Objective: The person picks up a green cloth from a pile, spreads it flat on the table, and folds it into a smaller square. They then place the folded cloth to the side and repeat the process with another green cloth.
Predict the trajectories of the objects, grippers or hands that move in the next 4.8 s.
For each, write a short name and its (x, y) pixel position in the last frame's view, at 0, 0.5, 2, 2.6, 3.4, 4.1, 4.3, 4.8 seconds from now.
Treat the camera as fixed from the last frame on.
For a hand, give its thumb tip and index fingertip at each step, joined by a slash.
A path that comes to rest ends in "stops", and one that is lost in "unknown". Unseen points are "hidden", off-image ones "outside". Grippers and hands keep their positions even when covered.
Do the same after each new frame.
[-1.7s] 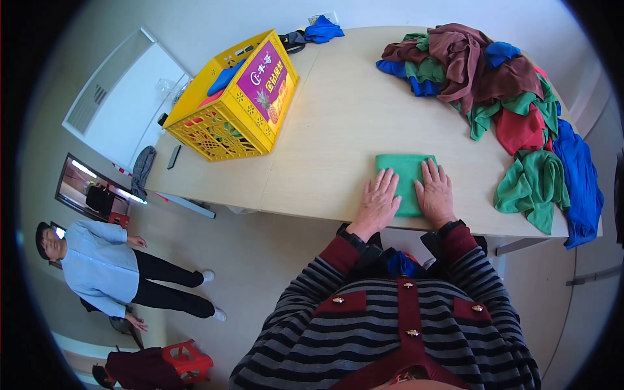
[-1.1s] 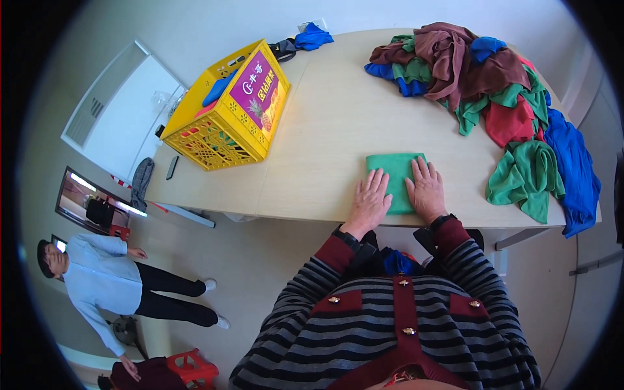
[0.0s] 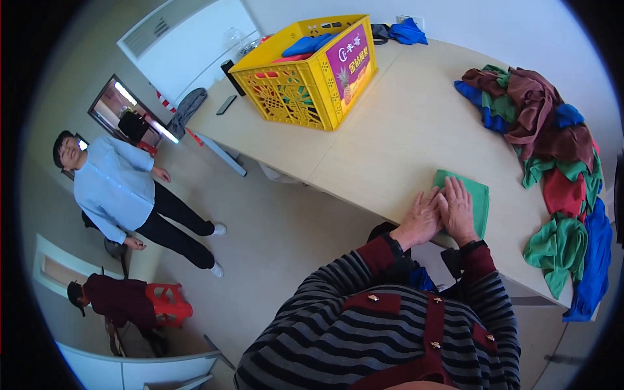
green cloth: (460, 203) (449, 201) (427, 196) (381, 144) (372, 128) stops
green cloth: (558, 251) (558, 251) (558, 251) (558, 251) (558, 251) (562, 245) (536, 245) (472, 224)
left hand: (442, 220)/(445, 197) (444, 220)/(444, 197) (434, 201)/(429, 176) (384, 140)/(367, 128) (372, 129)/(356, 117) (417, 220)/(423, 206) (439, 227)/(443, 217) (429, 198)/(429, 197)
right hand: (444, 199)/(453, 181) (461, 199)/(471, 183) (469, 226)/(478, 209) (470, 238)/(478, 219) (469, 234)/(479, 219) (533, 254)/(539, 249) (501, 234)/(504, 231) (473, 217)/(485, 196)

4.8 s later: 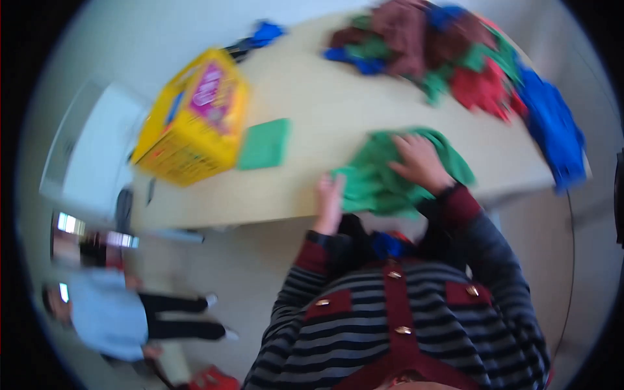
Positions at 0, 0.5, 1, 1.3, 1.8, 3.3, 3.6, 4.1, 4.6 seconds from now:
green cloth: (400, 172) (398, 172) (415, 166) (407, 172) (381, 157) (373, 165) (370, 158) (370, 175) (373, 180)
left hand: (343, 173)/(344, 172) (345, 177)/(341, 181) (342, 177)/(341, 182) (311, 168)/(304, 164) (255, 139)/(254, 136) (218, 124)/(229, 120) (245, 114)/(254, 116) (360, 129)/(353, 139) (373, 150)/(370, 145)
right hand: (393, 166)/(394, 140) (422, 153)/(414, 143) (482, 120)/(478, 111) (498, 111)/(496, 101) (512, 97)/(511, 90) (494, 82)/(491, 85) (460, 85)/(457, 90) (371, 125)/(372, 132) (377, 138)/(374, 144)

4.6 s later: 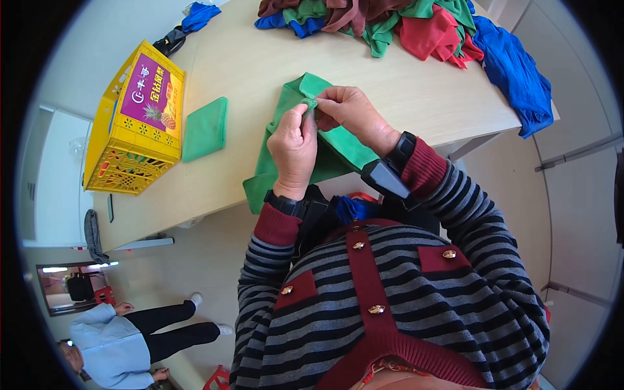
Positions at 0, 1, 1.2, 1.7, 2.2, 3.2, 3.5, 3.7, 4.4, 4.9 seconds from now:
green cloth: (317, 144) (325, 139) (326, 137) (332, 82) (312, 52) (320, 88) (328, 108) (319, 116) stops
left hand: (311, 112)/(306, 108) (297, 77)/(293, 76) (290, 84)/(285, 84) (219, 15)/(218, 16) (168, 21)/(178, 15) (229, 61)/(233, 55) (265, 135)/(267, 130) (280, 177)/(276, 169) (278, 187)/(276, 181) (274, 182)/(274, 178)
right hand: (313, 99)/(312, 106) (352, 125)/(351, 124) (358, 135)/(355, 131) (433, 52)/(424, 41) outside (297, 153)/(299, 144) (277, 174)/(276, 169) (312, 150)/(311, 145) (400, 123)/(394, 119) (400, 123)/(396, 121)

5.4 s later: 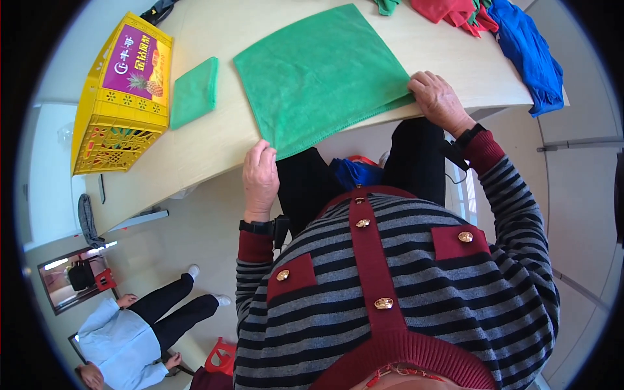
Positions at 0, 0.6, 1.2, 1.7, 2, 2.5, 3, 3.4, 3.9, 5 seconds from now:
green cloth: (320, 80) (310, 80) (312, 80) (309, 81) (309, 79) (313, 79) (315, 94) (308, 84) (309, 82) (317, 94)
left hand: (271, 159)/(271, 154) (294, 160)/(282, 148) (292, 155)/(288, 147) (285, 153)/(283, 146) (277, 148)/(275, 139) (260, 155)/(259, 147) (242, 148)/(239, 143) (243, 90)/(237, 89) (243, 89)/(234, 91) (256, 126)/(247, 117)
right hand: (418, 95)/(413, 90) (417, 110)/(416, 92) (414, 112)/(415, 91) (408, 115)/(408, 90) (399, 114)/(395, 93) (416, 98)/(409, 91) (405, 85)/(404, 84) (361, 44)/(368, 45) (364, 43)/(374, 46) (395, 76)/(394, 65)

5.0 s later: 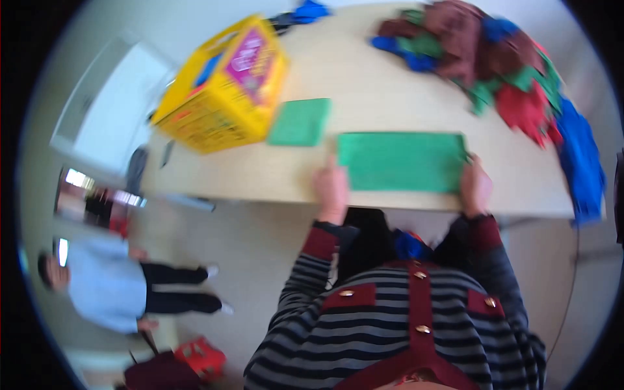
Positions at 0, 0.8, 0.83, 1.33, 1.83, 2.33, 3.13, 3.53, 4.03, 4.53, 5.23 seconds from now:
green cloth: (402, 162) (404, 157) (405, 158) (405, 158) (398, 158) (408, 162) (402, 160) (425, 160) (428, 161) (418, 159) (413, 164)
left hand: (339, 169)/(335, 158) (389, 158)/(382, 142) (390, 159)/(383, 142) (382, 159)/(369, 138) (351, 154)/(331, 140) (348, 157)/(339, 153) (364, 124)/(366, 122) (432, 137)/(425, 139) (438, 142)/(427, 148) (403, 171)/(401, 143) (397, 168)/(388, 141)
right hand: (468, 165)/(470, 155) (393, 159)/(390, 140) (394, 159)/(391, 139) (446, 149)/(449, 130) (453, 152)/(459, 133) (413, 159)/(419, 137) (380, 173)/(387, 151) (389, 214)/(391, 193) (398, 221)/(394, 198) (401, 217)/(398, 197) (427, 151)/(435, 133)

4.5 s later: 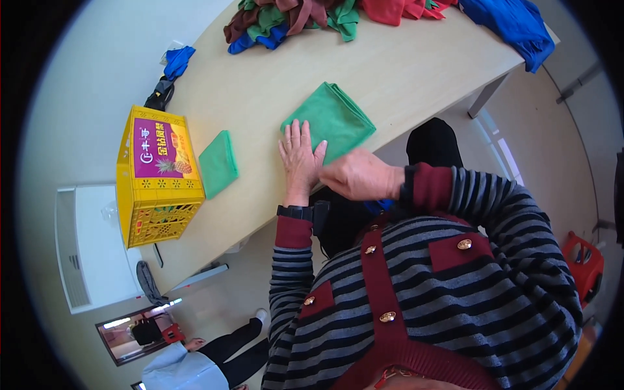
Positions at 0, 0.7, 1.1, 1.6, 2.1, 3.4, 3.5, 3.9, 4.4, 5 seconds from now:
left hand: (322, 143)/(303, 121) (315, 145)/(292, 128) (332, 162)/(315, 143) (328, 161)/(322, 142) (324, 174)/(321, 155) (344, 164)/(322, 138) (343, 166)/(321, 139) (349, 173)/(334, 145) (345, 178)/(327, 150) (330, 145)/(314, 131)
right hand: (336, 189)/(325, 171) (328, 111)/(327, 89) (321, 125)/(314, 100) (319, 128)/(318, 100) (322, 124)/(322, 96) (327, 120)/(323, 95) (327, 121)/(324, 96) (329, 124)/(321, 99) (320, 134)/(310, 112) (326, 119)/(316, 97)

